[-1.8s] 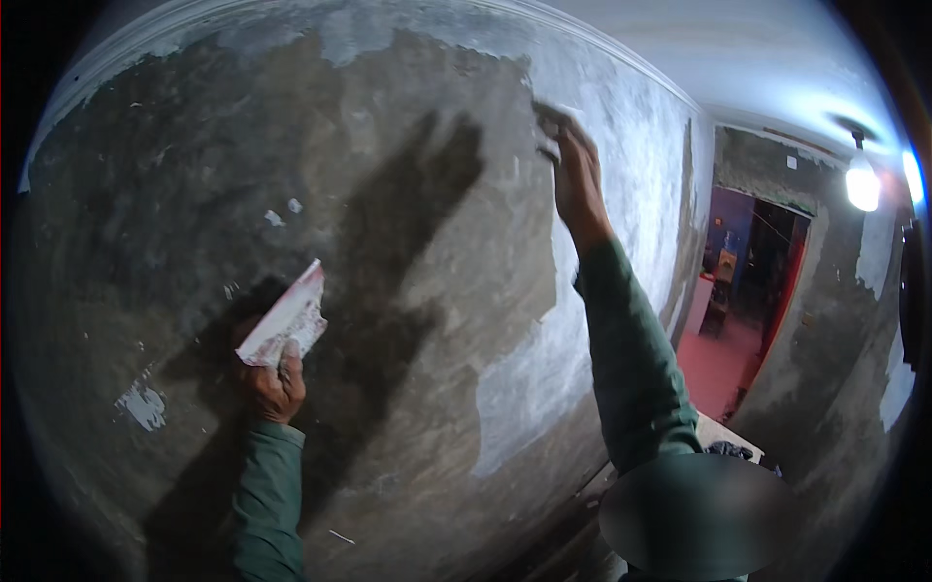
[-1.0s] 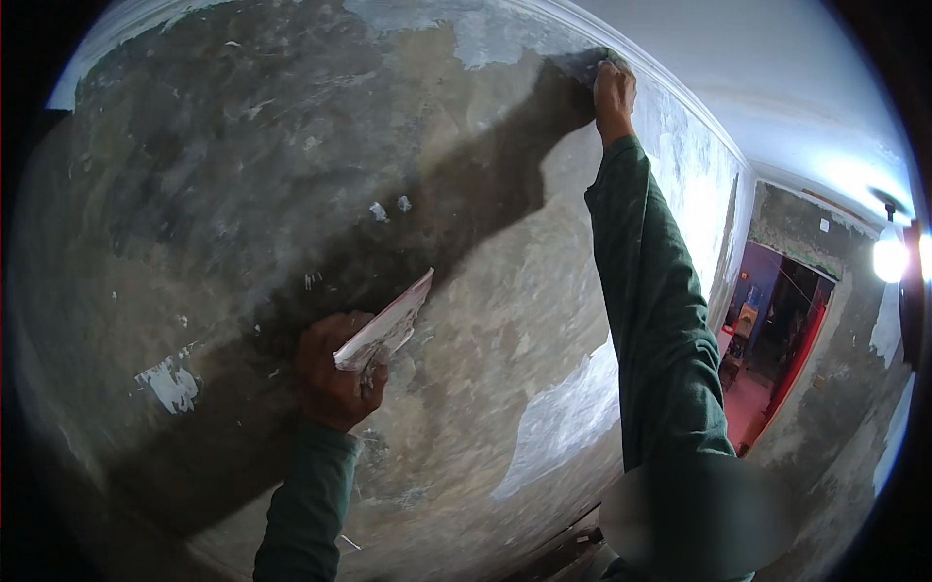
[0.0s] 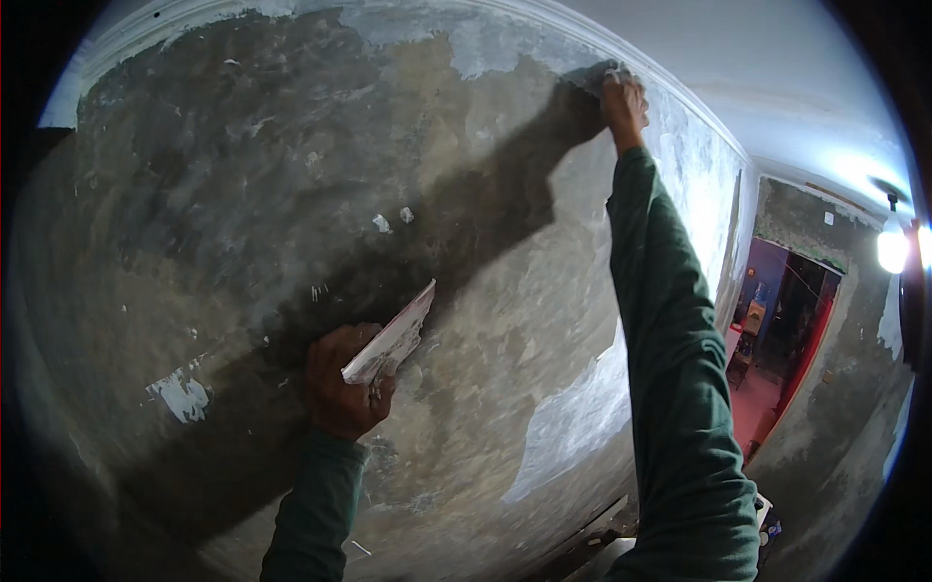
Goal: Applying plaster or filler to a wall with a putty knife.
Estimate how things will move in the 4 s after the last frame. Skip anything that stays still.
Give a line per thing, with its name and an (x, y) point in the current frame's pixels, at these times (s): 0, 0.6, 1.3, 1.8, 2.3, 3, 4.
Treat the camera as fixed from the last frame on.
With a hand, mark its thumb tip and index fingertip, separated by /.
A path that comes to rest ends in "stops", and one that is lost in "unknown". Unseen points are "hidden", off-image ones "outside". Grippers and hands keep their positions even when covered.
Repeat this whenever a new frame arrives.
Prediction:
wide plaster-covered putty knife: (393, 339) (405, 331) (412, 329) (407, 334) (384, 342) (415, 339) (407, 319)
left hand: (389, 368)/(377, 333) (400, 361)/(390, 326) (403, 361)/(392, 329) (403, 367)/(396, 333) (385, 372)/(371, 332) (417, 356)/(402, 329) (405, 355)/(390, 322)
right hand: (607, 72)/(624, 65) (478, 15)/(506, 18) (320, 27)/(280, 9) (562, 53)/(529, 26) (623, 67)/(626, 60) (253, 29)/(313, 9) (496, 228)/(511, 189)

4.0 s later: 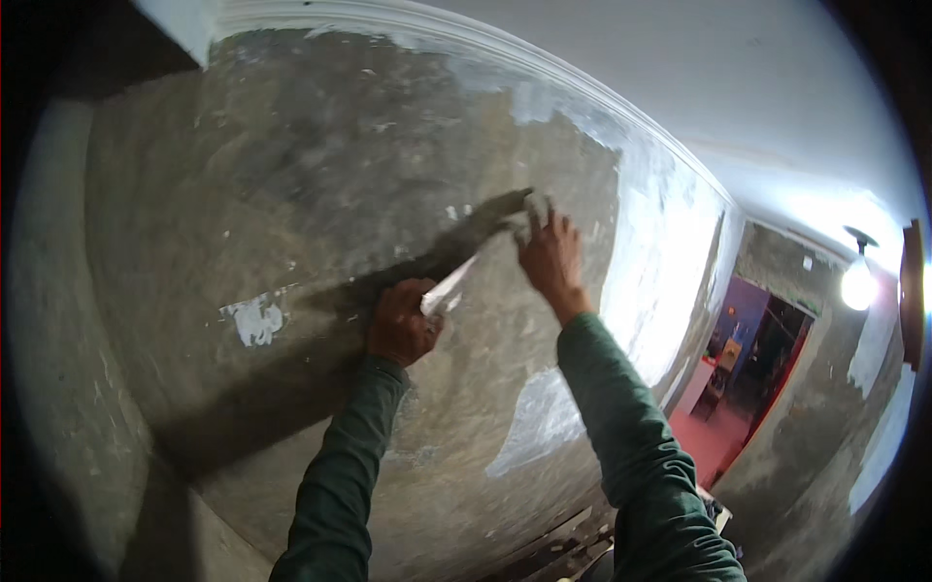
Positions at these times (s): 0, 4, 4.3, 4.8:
wide plaster-covered putty knife: (446, 288) (678, 511) (648, 392) (633, 142)
left hand: (440, 316)/(433, 288) (464, 327)/(491, 299) (446, 312)/(470, 279) (504, 288)/(528, 256)
right hand: (518, 231)/(532, 205) (691, 524)/(683, 513) (670, 400)/(659, 391) (643, 141)/(639, 135)

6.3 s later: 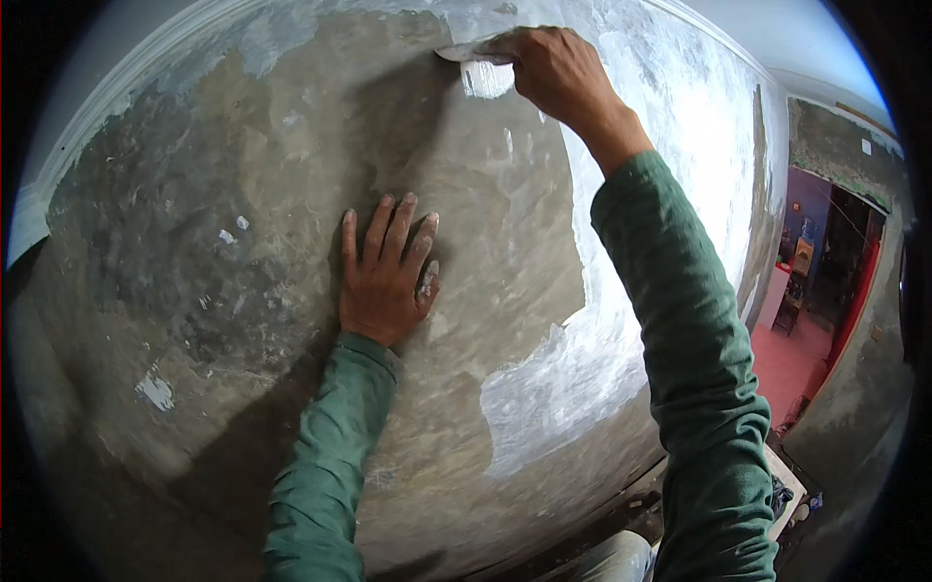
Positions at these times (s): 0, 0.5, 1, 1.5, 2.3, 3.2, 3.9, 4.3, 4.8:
wide plaster-covered putty knife: (484, 51) (539, 173) (562, 313) (585, 295) (505, 353) (605, 343) (605, 169) (572, 55) (540, 8)
right hand: (527, 57)/(504, 48) (574, 198)/(546, 181) (568, 346)/(555, 317) (581, 326)/(584, 299) (518, 377)/(514, 354) (608, 349)/(602, 346) (609, 162)/(613, 176) (563, 35)/(577, 42) outside

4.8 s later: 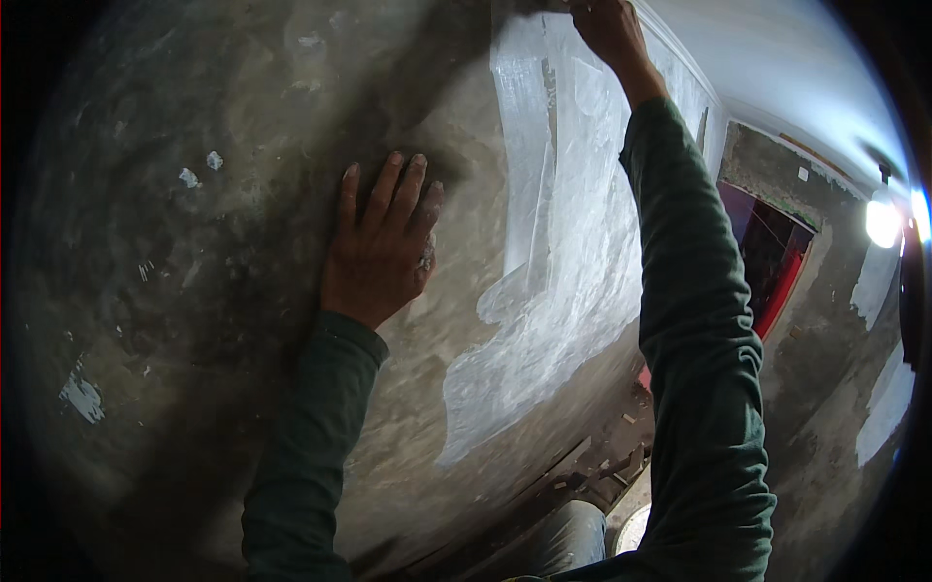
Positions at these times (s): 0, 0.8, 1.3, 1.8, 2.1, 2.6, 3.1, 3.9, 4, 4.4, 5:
wide plaster-covered putty knife: (558, 4) (557, 264) (588, 299) (569, 330) (582, 259) (595, 42) (572, 37) (522, 337) (559, 296) (514, 322) (573, 268)
right hand: outside (558, 286)/(548, 264) (589, 309)/(584, 301) (577, 326)/(570, 329) (594, 251)/(591, 265) (597, 23)/(605, 28) (579, 46)/(561, 30) (534, 343)/(527, 325) (564, 312)/(562, 291) (526, 343)/(523, 316) (581, 257)/(577, 270)

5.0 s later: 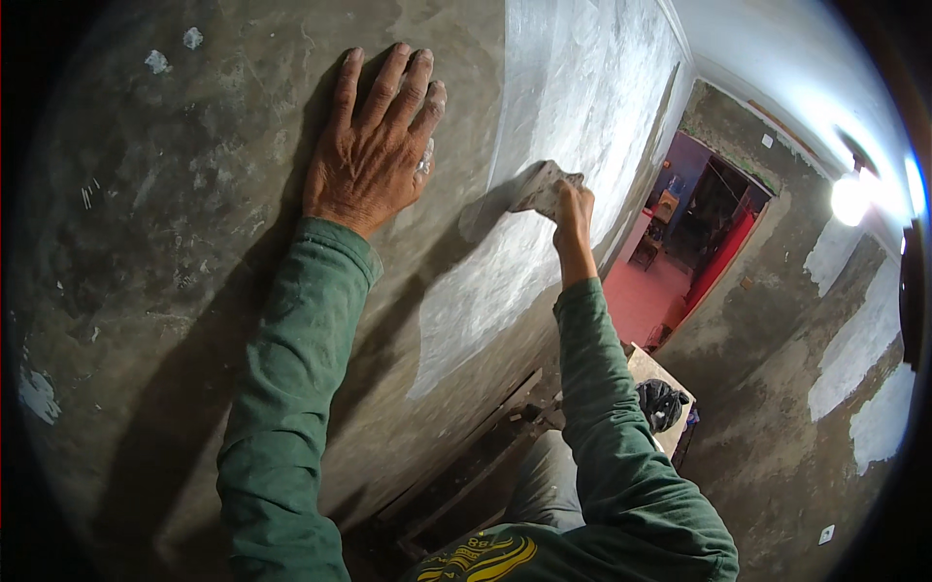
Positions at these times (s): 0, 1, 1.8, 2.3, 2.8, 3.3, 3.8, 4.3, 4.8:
wide plaster-covered putty knife: (543, 191) (580, 23) outside (526, 189) (481, 292) (511, 242) (570, 55) outside outside
right hand: (552, 180)/(547, 193) (591, 2)/(588, 8) outside (535, 205)/(516, 183) (492, 301)/(483, 281) (529, 235)/(521, 234) (598, 30)/(578, 40) outside outside

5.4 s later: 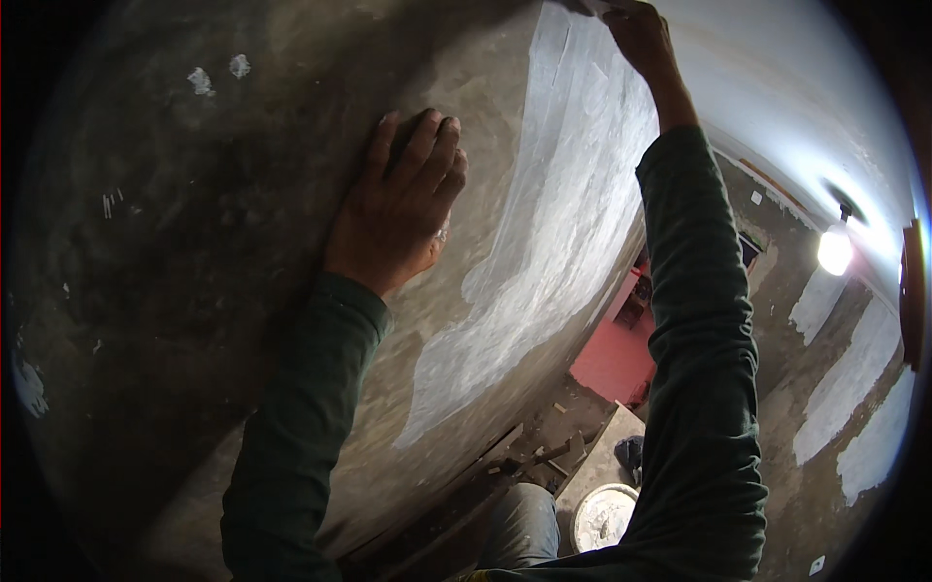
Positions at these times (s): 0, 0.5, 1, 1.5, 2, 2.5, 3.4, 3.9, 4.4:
wide plaster-covered putty knife: (597, 6) (568, 139) (504, 281) (457, 352) (493, 314) (500, 266) (497, 310) (523, 207) (512, 250)
left hand: (447, 212)/(465, 157) (447, 208)/(462, 155) (450, 205)/(464, 148) (441, 196)/(458, 139) (446, 198)/(463, 141) (438, 198)/(455, 145) (288, 241)/(312, 174) (305, 242)/(322, 174) (309, 248)/(317, 180)
right hand: (619, 11)/outside (581, 154)/(565, 132) (511, 300)/(497, 274) (463, 365)/(455, 344) (492, 330)/(494, 309) (501, 294)/(503, 260) (503, 305)/(497, 311) (540, 190)/(531, 200) (510, 262)/(505, 240)

